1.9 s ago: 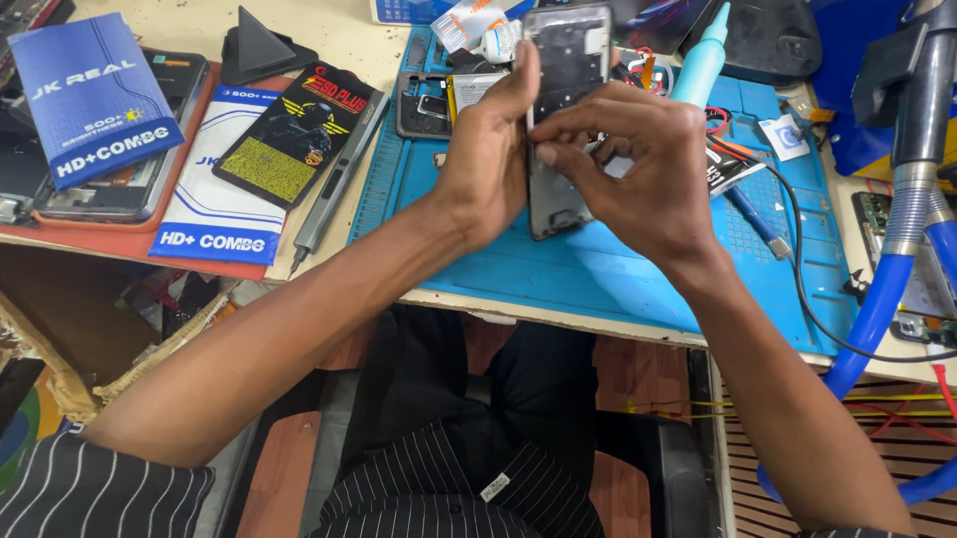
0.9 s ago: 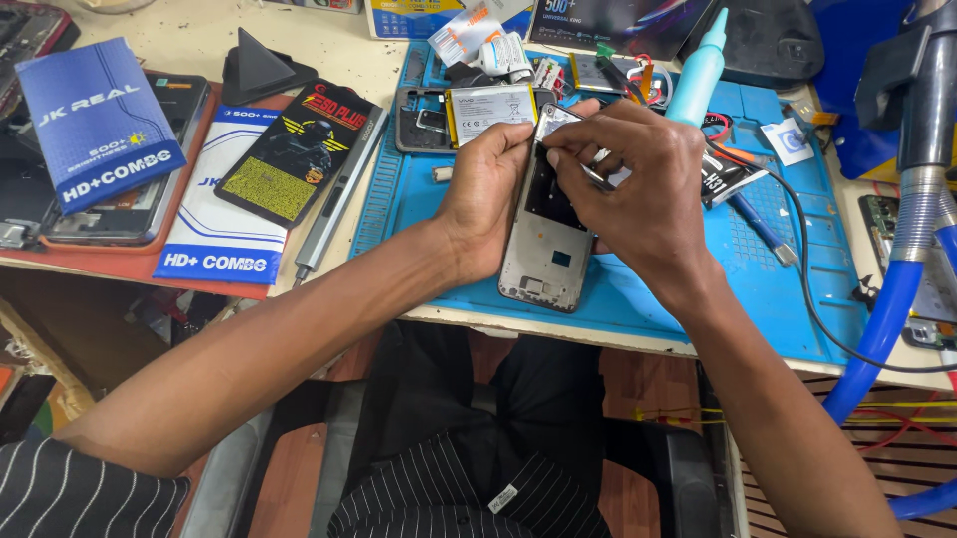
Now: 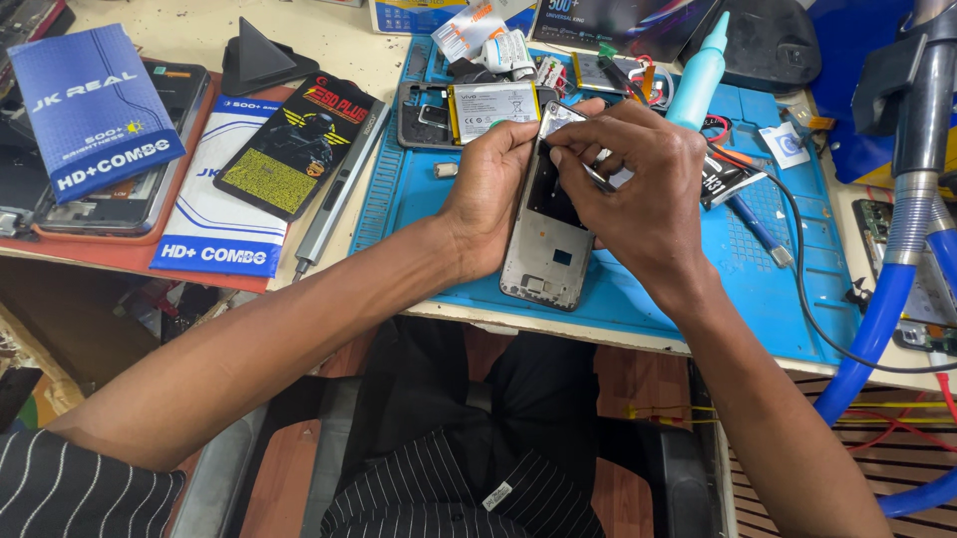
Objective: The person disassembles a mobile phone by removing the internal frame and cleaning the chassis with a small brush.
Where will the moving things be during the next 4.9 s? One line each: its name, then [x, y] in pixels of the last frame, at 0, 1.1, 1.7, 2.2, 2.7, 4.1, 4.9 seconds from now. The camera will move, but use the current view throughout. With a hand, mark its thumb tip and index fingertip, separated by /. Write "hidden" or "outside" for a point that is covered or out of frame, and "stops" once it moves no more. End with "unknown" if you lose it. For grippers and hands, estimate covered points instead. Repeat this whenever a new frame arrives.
phone chassis frame: [553, 209] [553, 207] [550, 211] [550, 207] [545, 185] stops
thin silver scraping tool: [597, 178] [608, 159] [603, 161] [588, 173] [554, 253] [566, 246] [621, 233]
left hand: [535, 116]/[601, 132] [536, 121]/[597, 135] [537, 122]/[597, 134] [537, 115]/[603, 121] [513, 109]/[579, 89] stops
right hand: [561, 150]/[554, 130] [567, 144]/[560, 121] [565, 136]/[555, 117] [561, 150]/[548, 127] [521, 235]/[510, 218] [522, 224]/[514, 208] [536, 271]/[512, 271]

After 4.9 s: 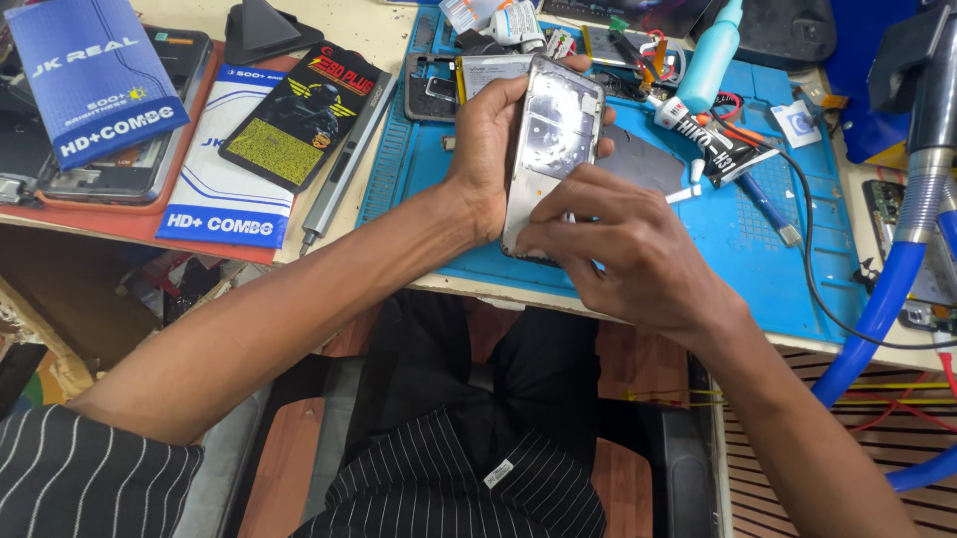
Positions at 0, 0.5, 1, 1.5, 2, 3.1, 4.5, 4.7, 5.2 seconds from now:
phone chassis frame: [553, 158] [553, 154] [555, 162] [531, 141] [547, 183] [522, 235] [556, 196] [564, 192] [568, 192]
blue-handled brush: [767, 206] [767, 206] [767, 206] hidden hidden hidden [761, 61] [769, 72] [735, 122]
thin silver scraping tool: [636, 208] [630, 213] [666, 169] [640, 182] stops
left hand: [528, 73]/[588, 61] [527, 69]/[586, 56] [524, 73]/[586, 56] [468, 32]/[549, 35] [512, 46]/[588, 81] [515, 49]/[622, 113] [478, 49]/[595, 76] [477, 51]/[599, 79] [491, 52]/[598, 91]
right hand: [548, 246]/[524, 245] [547, 244]/[521, 244] [577, 226]/[551, 223] [689, 137]/[668, 112] [731, 172]/[744, 138] [539, 108]/[528, 106] [730, 76]/[686, 68] [724, 86]/[685, 83] [652, 127]/[656, 109]

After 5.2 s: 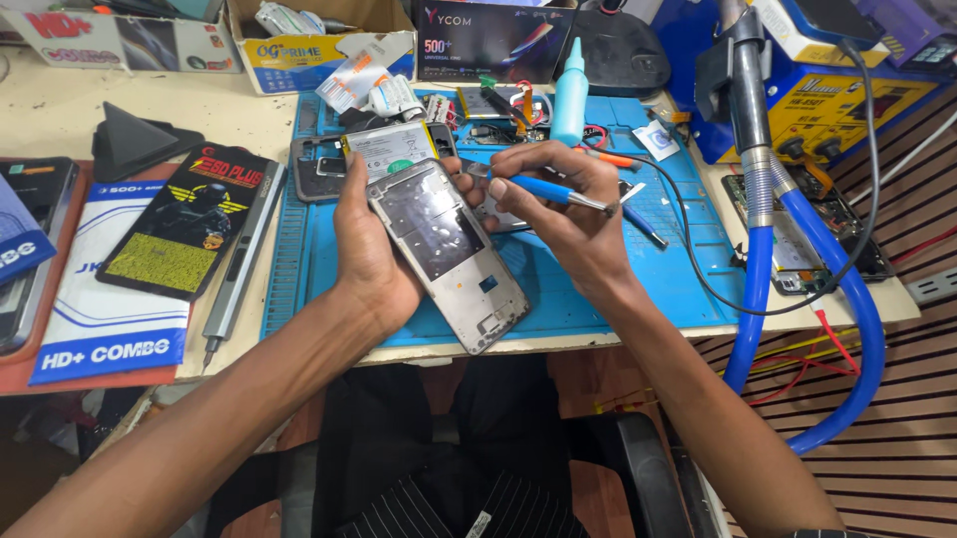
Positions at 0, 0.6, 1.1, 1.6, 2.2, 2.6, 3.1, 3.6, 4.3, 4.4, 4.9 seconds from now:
phone chassis frame: [449, 254] [454, 268] [456, 269] [460, 279] [460, 280] [462, 276] [454, 266] [454, 271] [442, 230] [451, 219] [476, 242]
blue-handled brush: [541, 188] [500, 193] [489, 195] [488, 197] [490, 188] [490, 189] [485, 165] [493, 172] [524, 219] [542, 192] [575, 154]
left hand: [348, 149]/[451, 165] [347, 159]/[431, 169] [357, 166]/[434, 174] [361, 169]/[438, 181] [360, 169]/[435, 178] [361, 163]/[438, 174] [355, 166]/[430, 179] [355, 167]/[438, 182] [337, 153]/[408, 140] [326, 149]/[439, 144] [418, 155]/[494, 183]
right hand: [497, 191]/[498, 174] [450, 192]/[456, 169] [441, 193]/[445, 176] [441, 190]/[439, 177] [437, 186]/[436, 176] [443, 184]/[436, 169] [434, 184]/[430, 174] [444, 171]/[443, 161] [471, 215]/[458, 186] [488, 197]/[466, 170] [513, 129]/[503, 149]

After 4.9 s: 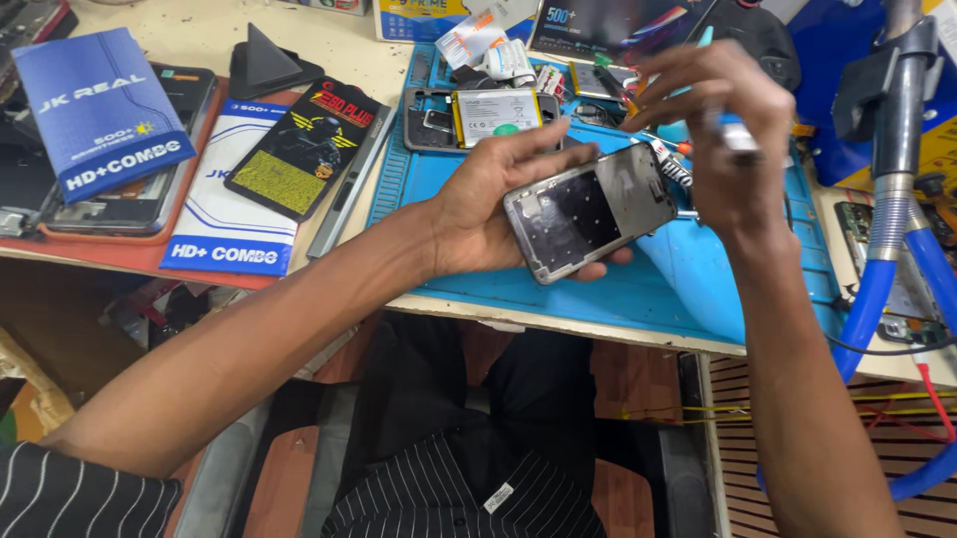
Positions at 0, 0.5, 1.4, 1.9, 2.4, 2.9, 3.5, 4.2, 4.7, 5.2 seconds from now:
phone chassis frame: [589, 212] [579, 209] [580, 188] [574, 172] [574, 169] [575, 168] [572, 170] [578, 173] [575, 179] [571, 187]
blue-handled brush: [733, 134] [639, 205] [597, 235] [593, 219] [622, 201] [624, 197] [595, 253] [619, 218] [628, 195] [639, 200]
left hand: [558, 112]/[618, 156] [549, 98]/[632, 122] [563, 116]/[624, 103] [562, 109]/[607, 80] [557, 110]/[604, 62] [548, 142]/[586, 103] [539, 148]/[576, 114] [564, 124]/[603, 84] [548, 132]/[582, 103] [550, 135]/[586, 105]
right hand: [677, 97]/[646, 120] [579, 186]/[583, 189] [536, 226]/[545, 210] [537, 205]/[551, 192] [554, 203]/[579, 201] [561, 199]/[584, 195] [539, 219]/[560, 212] [551, 193]/[572, 188] [563, 177]/[581, 167] [562, 181]/[584, 172]

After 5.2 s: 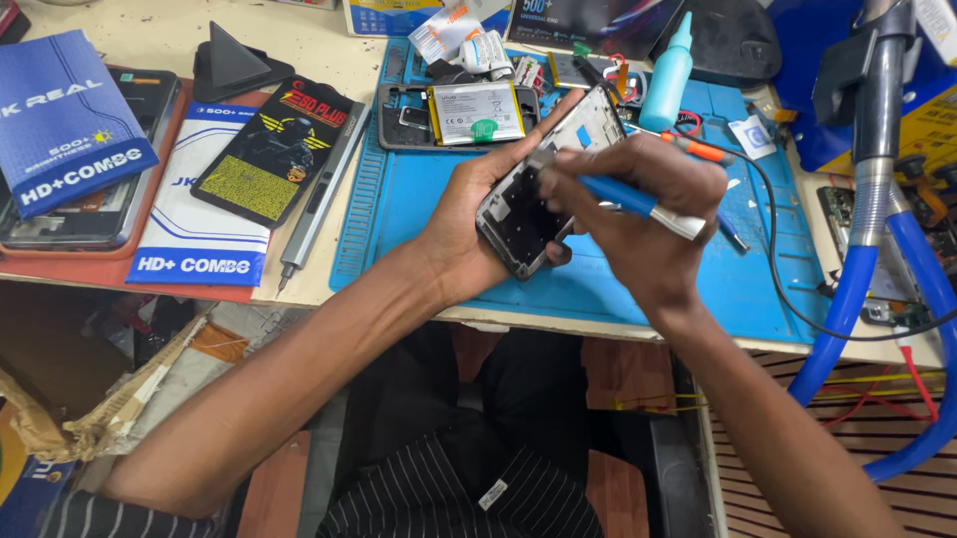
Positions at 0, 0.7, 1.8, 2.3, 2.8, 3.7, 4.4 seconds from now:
blue-handled brush: [621, 194] [596, 234] [660, 168] [660, 167] [659, 171] [680, 164] [696, 132]
left hand: [528, 130]/[565, 96] [533, 133]/[572, 94] [531, 142]/[576, 97] [532, 141]/[576, 98] [534, 142]/[575, 102] [543, 147]/[586, 98] [538, 145]/[584, 102]
right hand: [542, 177]/[564, 167] [536, 208]/[556, 206] [592, 143]/[609, 130] [592, 141]/[605, 129] [585, 142]/[610, 134] [609, 123]/[627, 130] [623, 116]/[643, 116]

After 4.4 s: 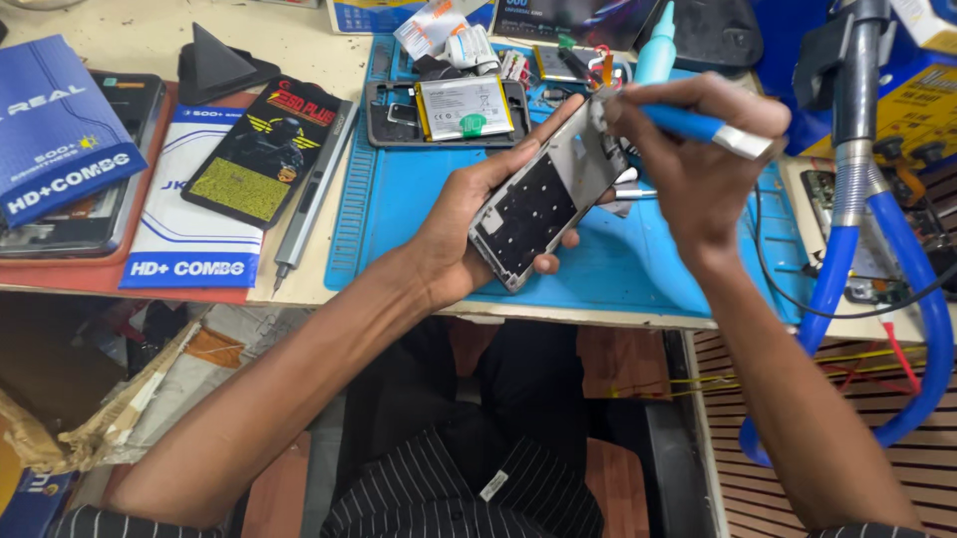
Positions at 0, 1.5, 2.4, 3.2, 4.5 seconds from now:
phone chassis frame: [549, 194] [535, 245] [533, 244] [534, 232] [563, 201]
blue-handled brush: [683, 124] [615, 160] [610, 151] [719, 158] [733, 127]
left hand: [532, 141]/[575, 99] [503, 130]/[572, 133] [499, 134]/[557, 160] [486, 128]/[552, 114] [555, 114]/[621, 137]
right hand: [614, 111]/[632, 110] [545, 128]/[563, 129] [537, 129]/[554, 124] [644, 126]/[653, 125] [662, 90]/[651, 72]

